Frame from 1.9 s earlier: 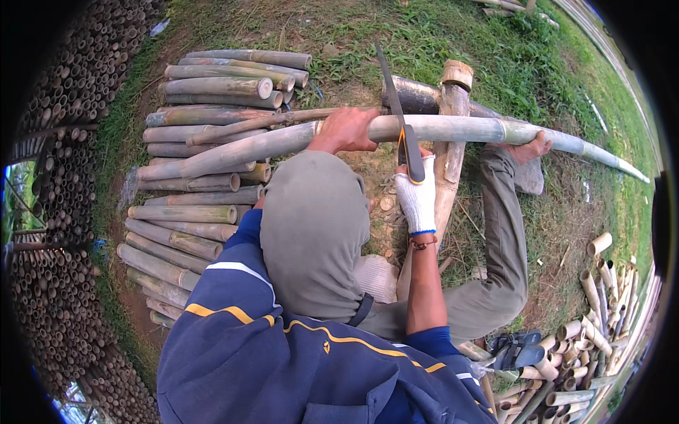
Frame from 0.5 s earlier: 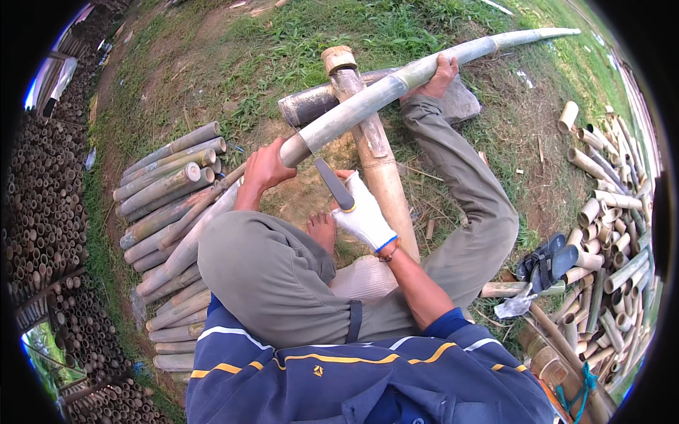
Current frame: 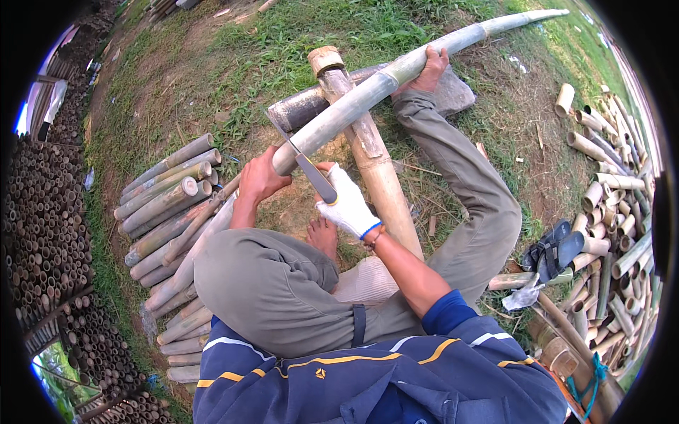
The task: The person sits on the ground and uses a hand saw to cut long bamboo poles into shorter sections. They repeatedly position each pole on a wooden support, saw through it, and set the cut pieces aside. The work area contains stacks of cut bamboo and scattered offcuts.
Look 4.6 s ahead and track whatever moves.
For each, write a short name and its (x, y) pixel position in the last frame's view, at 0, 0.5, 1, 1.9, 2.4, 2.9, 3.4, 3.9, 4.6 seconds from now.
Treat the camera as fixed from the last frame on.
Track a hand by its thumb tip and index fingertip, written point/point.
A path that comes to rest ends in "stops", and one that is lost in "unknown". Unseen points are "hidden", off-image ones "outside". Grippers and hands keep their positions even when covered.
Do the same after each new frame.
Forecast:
hand saw with yellow and black handle: (302, 160) (330, 193) (356, 225) (291, 155) (290, 160) (289, 164) (289, 169) (321, 188) (480, 115)
long green bamboo pole: (366, 93) (365, 97) (362, 97) (399, 71) (399, 71) (399, 71) (399, 71) (399, 71) (416, 60)
short pale bamboo section: hidden hidden hidden (180, 284) (176, 381) (224, 406) (244, 401) (192, 375) (192, 375)
left hand: (290, 178)/(281, 152) (288, 181)/(278, 154) (287, 181)/(277, 154) (273, 214)/(255, 181) (231, 328)/(216, 308) (262, 390)/(254, 377) (284, 396)/(278, 395) (232, 273)/(222, 261) (313, 165)/(304, 140)
right hand: (324, 204)/(327, 171) (358, 247)/(359, 214) (384, 280)/(383, 249) (357, 241)/(357, 211) (367, 231)/(367, 201) (372, 227)/(372, 197) (371, 232)/(370, 202) (373, 240)/(373, 210) (481, 183)/(502, 167)

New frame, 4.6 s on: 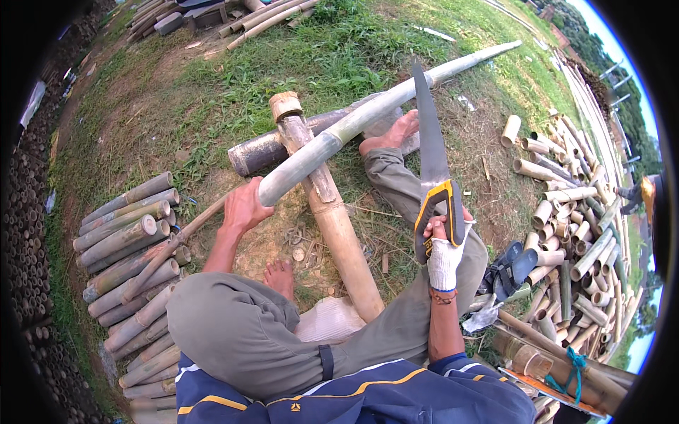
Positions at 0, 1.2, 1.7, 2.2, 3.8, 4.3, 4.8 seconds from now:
hand saw with yellow and black handle: (434, 159) (342, 191) (355, 193) (365, 187) (330, 211) (313, 219) (307, 235)
long green bamboo pole: (377, 108) (396, 102) (356, 136) (306, 159) (290, 177) (307, 161) (312, 157)
thin brown bamboo measuring stick: (180, 238) (238, 179) (242, 187) (227, 219) (178, 260) (186, 261) (193, 251)
left hand: (273, 208)/(265, 182) (214, 215)/(206, 200) (198, 239)/(188, 224) (249, 217)/(236, 197) (226, 252)/(219, 218) (270, 217)/(255, 185) (263, 221)/(250, 192)
right hand: (435, 221)/(454, 205) (355, 256)/(360, 220) (367, 254)/(376, 220) (394, 239)/(402, 224) (369, 274)/(374, 246) (352, 275)/(355, 246) (350, 302)/(346, 263)

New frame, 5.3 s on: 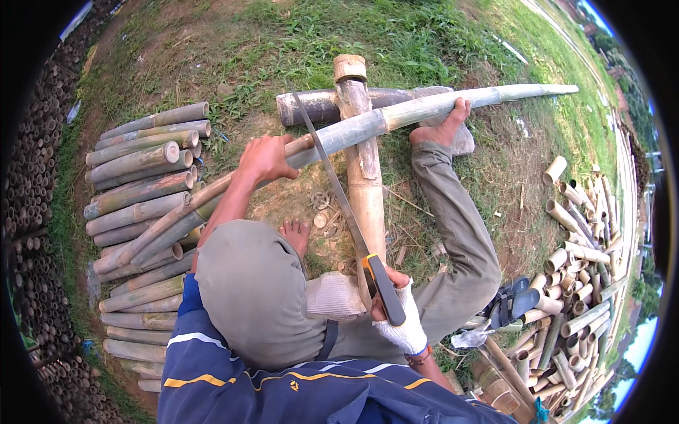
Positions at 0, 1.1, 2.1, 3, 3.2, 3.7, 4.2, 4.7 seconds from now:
hand saw with yellow and black handle: (348, 212) (319, 149) (311, 189) (334, 230) (303, 133) (316, 194) (343, 233) (318, 204)
long green bamboo pole: (366, 125) (374, 121) (363, 123) (354, 124) (364, 124) (346, 128) (339, 132) (341, 127)
thin brown bamboo measuring stick: (217, 188) (204, 192) (155, 213) stops
left hand: (302, 175)/(300, 140) (291, 153)/(272, 122) (276, 180)/(274, 148) (274, 177)/(268, 149) (283, 173)/(276, 145) (280, 174)/(272, 148) stops
right hand: (373, 295)/(383, 259) (338, 213)/(343, 176) (329, 261)/(337, 225) (361, 306)/(368, 275) (320, 192)/(327, 157) (344, 264)/(352, 233) (369, 315)/(377, 290) (346, 276)/(352, 246)

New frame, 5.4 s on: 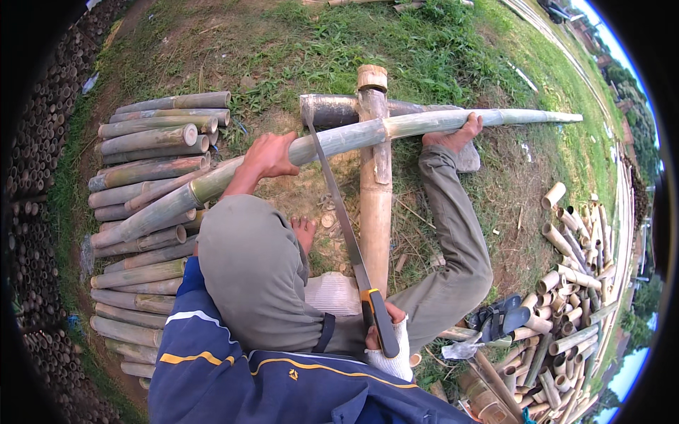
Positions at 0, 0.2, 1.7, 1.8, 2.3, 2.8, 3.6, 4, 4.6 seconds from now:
hand saw with yellow and black handle: (348, 233) (335, 192) (326, 158) (332, 202) (328, 163) (321, 151) (327, 194) (323, 146) (329, 168)
long green bamboo pole: (369, 132) (367, 132) (374, 130) (366, 131) (375, 132) (372, 132) (407, 121) (382, 128) (378, 132)
right hand: (366, 320)/(375, 293) (356, 266)/(364, 235) (334, 232)/(344, 198) (349, 278)/(358, 244) (332, 223)/(344, 189) (330, 213)/(339, 181) (332, 260)/(346, 224) (322, 196)/(337, 168) (333, 224)/(345, 194)

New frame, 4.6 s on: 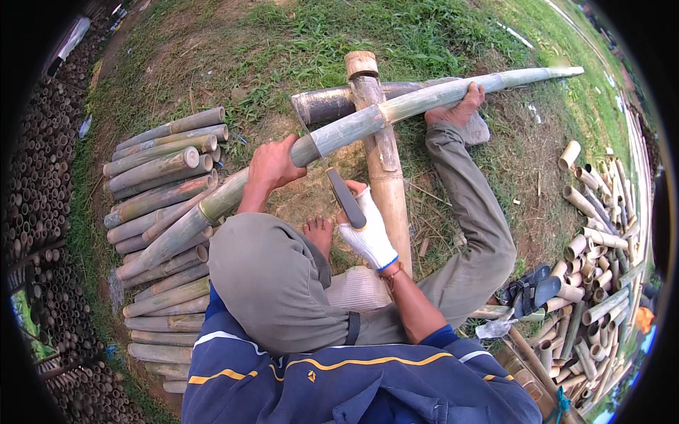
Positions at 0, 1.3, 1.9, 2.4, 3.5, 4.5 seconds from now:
hand saw with yellow and black handle: (327, 167) (308, 142) (319, 160) (328, 182) (339, 212) (331, 190)
long green bamboo pole: (371, 119) (366, 117) (370, 117) (367, 120) (363, 118) (435, 93)
left hand: (300, 172)/(292, 145) (296, 170)/(291, 140) (300, 171)/(294, 140) (296, 173)/(290, 143) (293, 175)/(287, 143) (280, 189)/(273, 155)
right hand: (342, 222)/(348, 190) (318, 191)/(326, 160) (330, 210)/(339, 177) (343, 242)/(349, 208) (360, 272)/(363, 243) (344, 223)/(346, 196)

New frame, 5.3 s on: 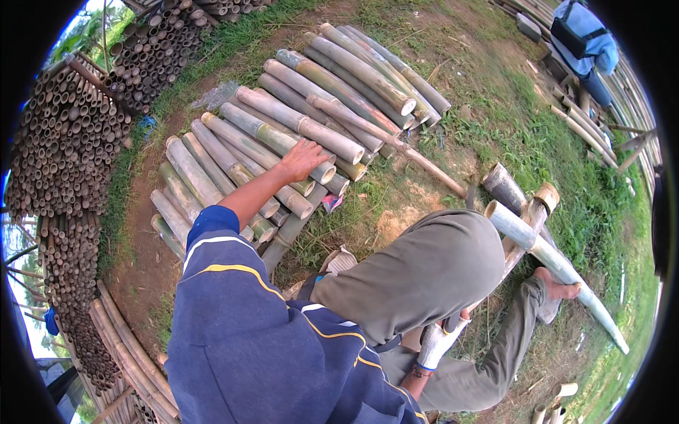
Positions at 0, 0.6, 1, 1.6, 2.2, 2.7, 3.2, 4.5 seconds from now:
hand saw with yellow and black handle: (454, 316) (450, 208) (462, 295) (454, 305) (533, 353) (527, 305) (523, 291) (539, 349)
long green bamboo pole: (562, 270) (562, 270) (562, 270) (562, 270) (581, 294) (534, 243) (513, 227) (513, 227)
short green bamboo section: (276, 140) (313, 141) stops
thin brown bamboo measuring stick: (401, 146) (401, 146) (401, 146) (401, 146) (401, 146) (401, 146) (381, 124) (492, 195)
left hand: (306, 170)/(325, 158) (419, 133)/(419, 131) (438, 141)/(438, 141) (449, 150)/(452, 155) (484, 228)/(500, 212) (385, 164)/(406, 142) (348, 133)/(369, 117) (426, 177)/(436, 159)
right hand: (440, 313)/(461, 304) (467, 347)/(481, 335) (468, 372)/(484, 357) (454, 400)/(467, 389) (483, 413)/(474, 415) (494, 366)/(506, 365) (493, 352)/(499, 352) (496, 395)/(497, 397)

